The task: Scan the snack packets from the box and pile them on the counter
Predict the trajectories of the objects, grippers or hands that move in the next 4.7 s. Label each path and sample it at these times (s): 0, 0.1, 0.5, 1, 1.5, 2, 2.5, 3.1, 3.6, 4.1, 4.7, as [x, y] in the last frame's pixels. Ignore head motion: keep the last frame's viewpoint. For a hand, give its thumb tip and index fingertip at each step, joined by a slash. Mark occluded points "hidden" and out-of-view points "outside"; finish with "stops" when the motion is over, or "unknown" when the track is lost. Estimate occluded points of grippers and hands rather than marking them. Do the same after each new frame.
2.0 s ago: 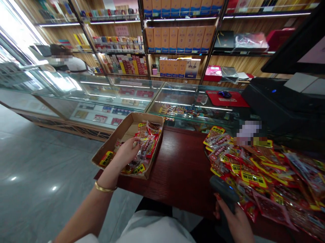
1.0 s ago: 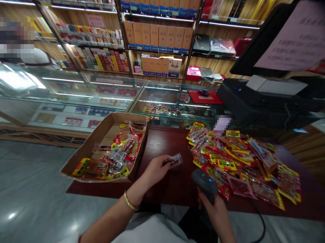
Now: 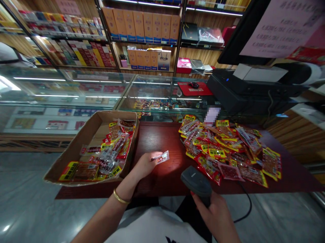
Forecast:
dark gray barcode scanner: [197, 184] [196, 184] [193, 180] [197, 179] [199, 176] [197, 173] [195, 171] [195, 172] [189, 187] [195, 193] [191, 190]
small clear snack packet: [161, 158] [162, 158] [166, 160] [164, 158] [233, 160] hidden hidden hidden hidden hidden hidden
long clear and red snack packet: hidden hidden hidden hidden hidden hidden hidden [128, 138] [167, 154] stops
left hand: [160, 161]/[166, 156] [160, 161]/[167, 157] [162, 163]/[169, 159] [165, 161]/[167, 158] [227, 162]/[236, 160] [249, 186]/[243, 177] [124, 133]/[120, 136] [134, 145]/[138, 141] [168, 158]/[170, 153] stops
right hand: [195, 193]/[193, 191] [195, 193]/[193, 190] [192, 189]/[189, 187] [194, 187]/[194, 189] [191, 174]/[191, 177] [192, 176]/[192, 170] [191, 178]/[190, 184] [190, 177]/[190, 181] [187, 197]/[186, 193] [193, 204]/[191, 200] [191, 201]/[189, 196]

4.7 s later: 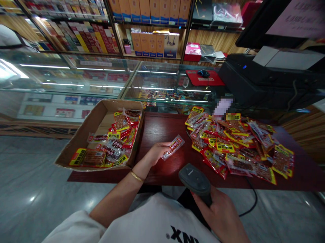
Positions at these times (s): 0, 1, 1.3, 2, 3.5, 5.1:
dark gray barcode scanner: [196, 182] [195, 153] [196, 155] [200, 163] [201, 178] [204, 167]
long clear and red snack packet: [173, 147] [260, 165] [242, 161] [242, 161] [242, 161] hidden
yellow-edged snack packet: hidden hidden hidden [125, 120] [174, 144] [243, 159]
left hand: [174, 150]/[177, 145] [250, 166]/[256, 166] [234, 179]/[239, 172] [129, 123]/[118, 116] [172, 148]/[176, 145] [214, 171]/[215, 167]
right hand: [196, 192]/[194, 187] [191, 165]/[193, 159] [193, 168]/[192, 166] [194, 168]/[193, 174] [199, 189]/[199, 184] [196, 168]/[195, 169]

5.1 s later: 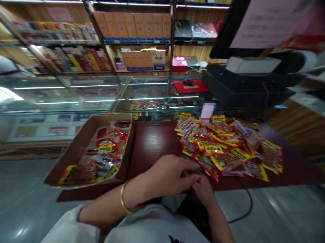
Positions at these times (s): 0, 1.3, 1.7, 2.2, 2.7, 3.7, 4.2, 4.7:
dark gray barcode scanner: [193, 172] [188, 169] [187, 177] [189, 175] [186, 171] [190, 170] [186, 167] [186, 168]
small red snack packet: hidden hidden [160, 145] [160, 146] [162, 145] [222, 160] stops
right hand: [186, 173]/[186, 175] [182, 176]/[185, 180] [182, 185]/[184, 192] [184, 182]/[187, 189] [181, 179]/[183, 184] [183, 173]/[183, 176] stops

